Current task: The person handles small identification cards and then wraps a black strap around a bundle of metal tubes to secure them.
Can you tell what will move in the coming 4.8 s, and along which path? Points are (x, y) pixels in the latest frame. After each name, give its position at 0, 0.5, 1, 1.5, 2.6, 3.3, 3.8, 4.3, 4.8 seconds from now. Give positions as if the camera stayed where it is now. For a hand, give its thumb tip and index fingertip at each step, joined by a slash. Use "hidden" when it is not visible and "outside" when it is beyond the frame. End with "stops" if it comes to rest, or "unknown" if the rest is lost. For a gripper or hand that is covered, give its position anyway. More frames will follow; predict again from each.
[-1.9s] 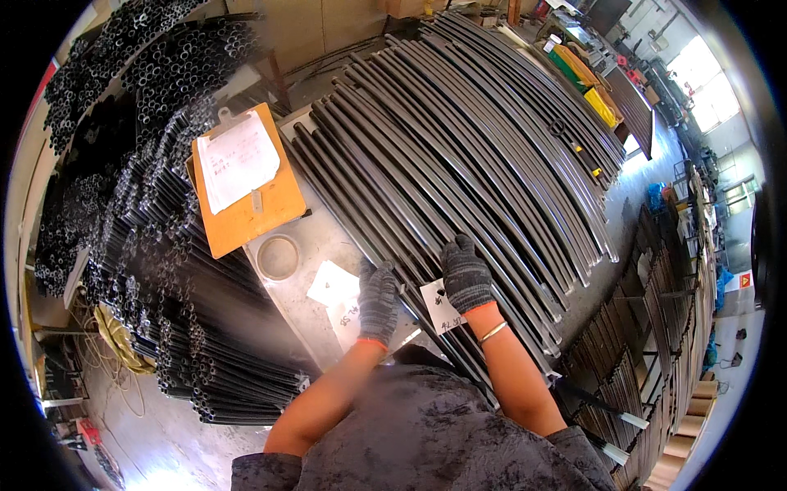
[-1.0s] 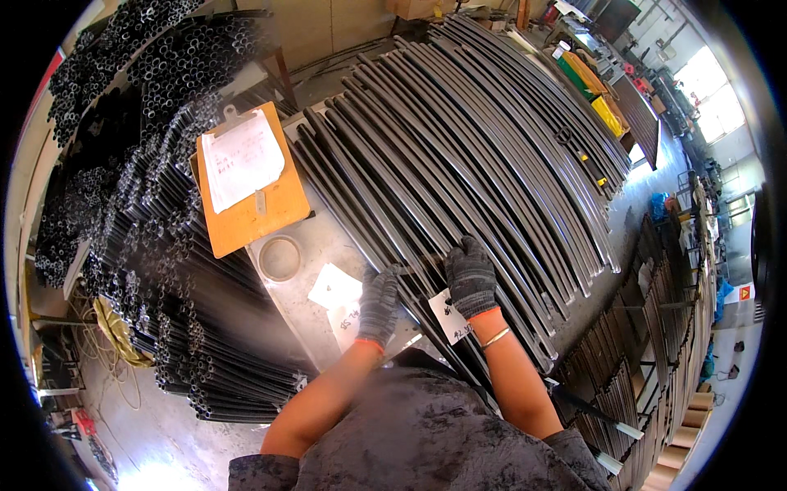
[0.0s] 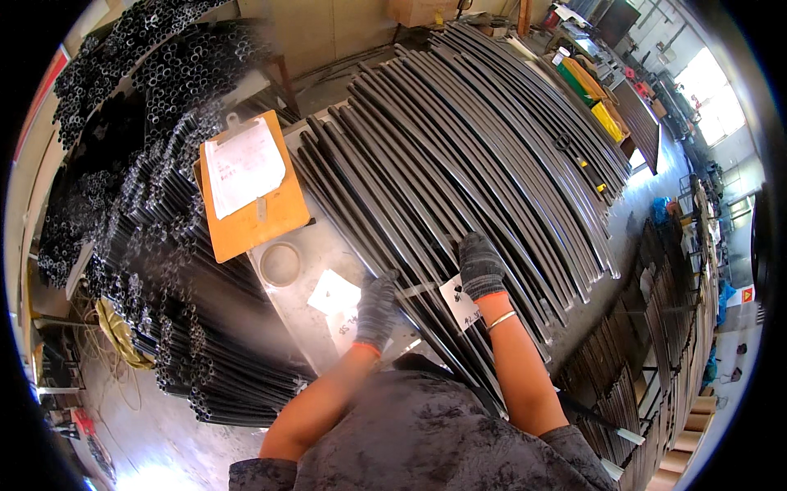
bundle of dark metal tubes: (403, 263) (406, 252) (404, 253) (409, 258) (427, 269) (427, 270) (432, 270) (429, 269) (425, 269)
white handwritten identification card: (462, 302) (466, 285) (461, 282) (463, 266) (483, 303) (485, 298) (489, 300) (478, 306) (460, 323)
left hand: (389, 279)/(395, 270) (393, 274)/(399, 265) (384, 281)/(389, 270) (388, 289)/(399, 286) (429, 301)/(442, 297) (419, 291)/(437, 297) (432, 303)/(439, 313) (438, 311)/(445, 311) (446, 302)/(463, 299)
right hand: (465, 252)/(465, 240) (472, 232)/(472, 231) (467, 235)/(468, 227) (480, 221)/(483, 217) (459, 289)/(445, 281) (448, 329)/(433, 322) (448, 332)/(436, 325) (455, 339)/(443, 333) (452, 347)/(442, 342)

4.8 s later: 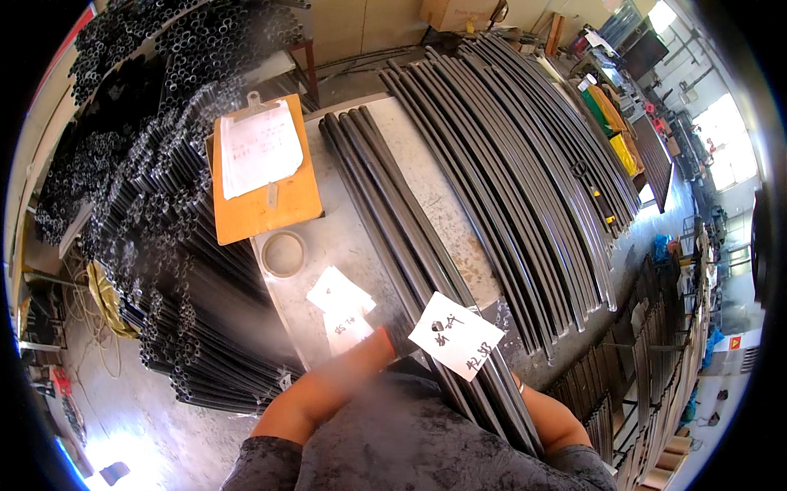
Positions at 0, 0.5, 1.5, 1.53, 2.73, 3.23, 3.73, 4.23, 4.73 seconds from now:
single long steel tube: hidden hidden hidden hidden hidden hidden (518, 264) (504, 257) (495, 257)
left hand: (445, 313)/(462, 313) (437, 308)/(451, 315) (425, 270)/(410, 242) (425, 271)/(413, 241) (449, 297)/(448, 261) (447, 296)/(449, 262) (424, 281)/(420, 242) (352, 300)/(348, 270) (343, 323)/(344, 285)
right hand: (445, 359)/(435, 353) (434, 361)/(426, 356) (467, 287)/(462, 271) (465, 288)/(460, 272) (463, 281)/(469, 262) (465, 285)/(479, 259) (474, 280)/(482, 251) (475, 266)/(485, 248) (474, 274)/(488, 249)

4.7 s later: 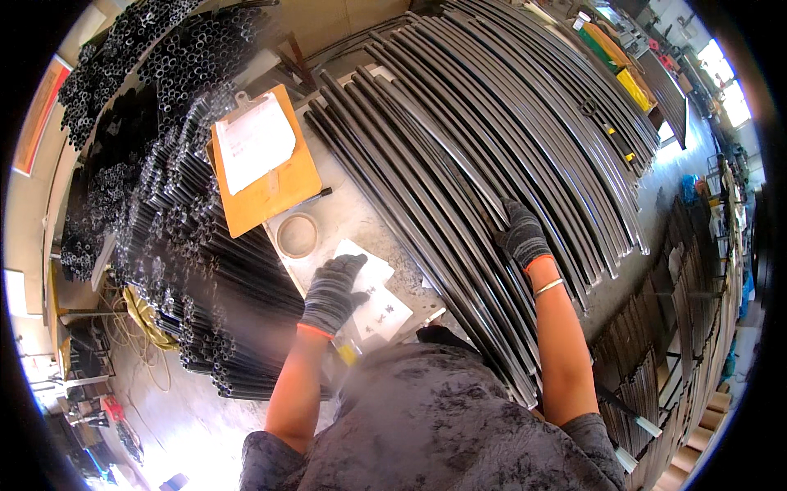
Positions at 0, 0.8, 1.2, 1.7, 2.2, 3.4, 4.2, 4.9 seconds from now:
bundle of dark metal tubes: (430, 243) (430, 243) (430, 243) (430, 243) (435, 235) (423, 233) (446, 222) (442, 222)
single long steel tube: (489, 200) (528, 153) (518, 171) (536, 166) stops
left hand: (365, 296)/(360, 258) (363, 285)/(362, 282) (362, 292)/(362, 283) (389, 276)/(386, 267) (441, 240)/(445, 225) (449, 264)/(454, 254) (474, 245)/(480, 243) (478, 250)/(476, 239)
right hand: (493, 228)/(504, 200) (531, 184)/(535, 144) (516, 207)/(515, 198) (513, 217)/(509, 210) (496, 217)/(494, 215) (457, 310)/(484, 249) (494, 320)/(514, 268) (467, 252)/(475, 244)

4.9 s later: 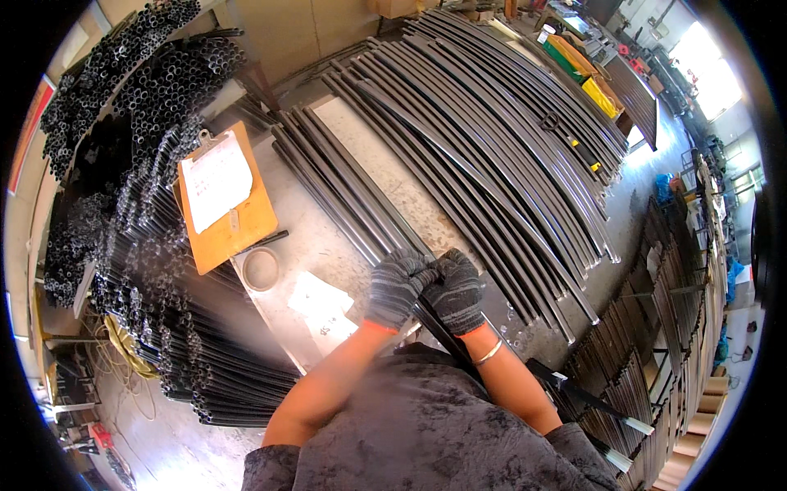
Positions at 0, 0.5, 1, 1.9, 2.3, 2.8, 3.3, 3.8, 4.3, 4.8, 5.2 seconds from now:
single dark steel tube: hidden hidden hidden (447, 286) (497, 344) (578, 270) (495, 221) (480, 224) (438, 237) (427, 251) (429, 249)
left hand: (435, 276)/(433, 266) (413, 266)/(417, 254) (417, 273)/(418, 266) (407, 259)/(408, 258) (405, 261)/(409, 260) (409, 262)/(411, 263) (402, 258)/(407, 267) (407, 260)/(409, 269) (409, 267)/(414, 257) (406, 268)/(399, 257) (399, 273)/(399, 270)
right hand: (424, 279)/(431, 271) (433, 275)/(437, 271) (427, 276)/(428, 269) (457, 329)/(468, 316) (560, 426)/(566, 420) (593, 332)/(604, 313) (454, 250)/(456, 223) (428, 265)/(425, 253) (427, 272)/(425, 256) (418, 272)/(415, 260) (414, 275)/(411, 265)

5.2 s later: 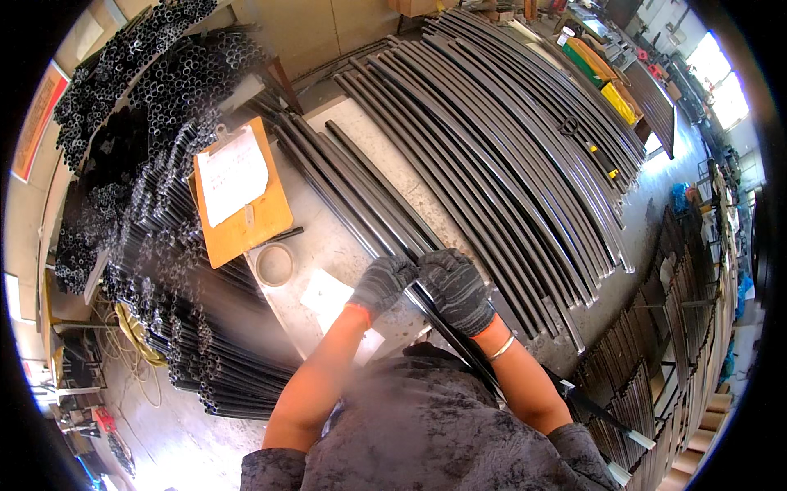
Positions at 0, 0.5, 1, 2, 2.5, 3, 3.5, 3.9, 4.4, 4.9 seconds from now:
left hand: (412, 275)/(413, 272) (413, 277)/(411, 268) (423, 278)/(422, 283) (420, 284)/(421, 276) (412, 286)/(408, 279) (421, 280)/(419, 276) (416, 297)/(421, 285) (411, 298)/(414, 289) (419, 299)/(419, 290) (431, 294)/(426, 298)
right hand: (428, 277)/(425, 267) (420, 258)/(420, 253) (446, 310)/(455, 274) (427, 292)/(431, 279) (426, 288)/(423, 280) (425, 287)/(425, 280) (445, 286)/(445, 284) (440, 290)/(435, 280) (445, 280)/(442, 270) (427, 280)/(425, 278)

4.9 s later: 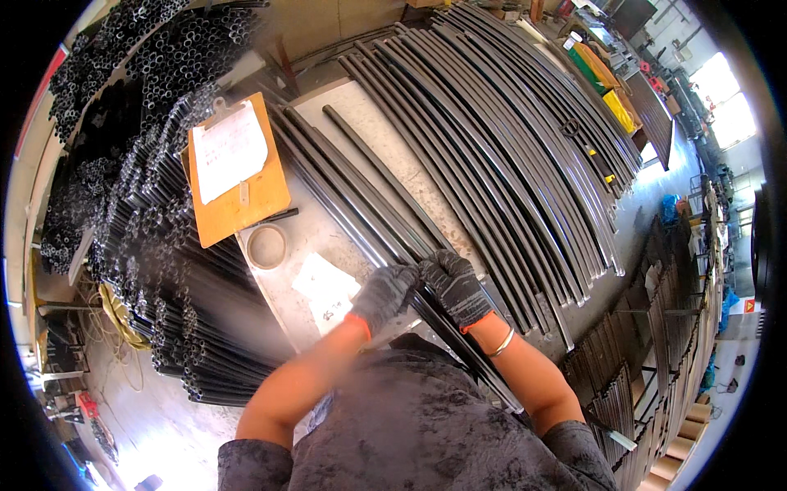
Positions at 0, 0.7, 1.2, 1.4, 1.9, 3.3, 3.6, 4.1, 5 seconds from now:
bundle of dark metal tubes: (396, 252) (394, 251) (396, 252) (395, 252) (398, 252) (394, 250) (393, 250) (395, 250) (378, 230)
left hand: (427, 283)/(421, 287) (418, 282)/(414, 282) (418, 280)/(414, 275) (414, 280)/(412, 281) (418, 281)/(415, 274) (416, 275)/(414, 281) (417, 273)/(411, 278) (416, 276)/(414, 275) (362, 237)/(363, 233)
right hand: (423, 269)/(421, 267) (426, 262)/(421, 249) (435, 281)/(433, 267) (427, 286)/(422, 272) (418, 290)/(422, 274) (425, 287)/(429, 280) (424, 281)/(429, 279) (427, 287)/(429, 279) (389, 241)/(407, 211)

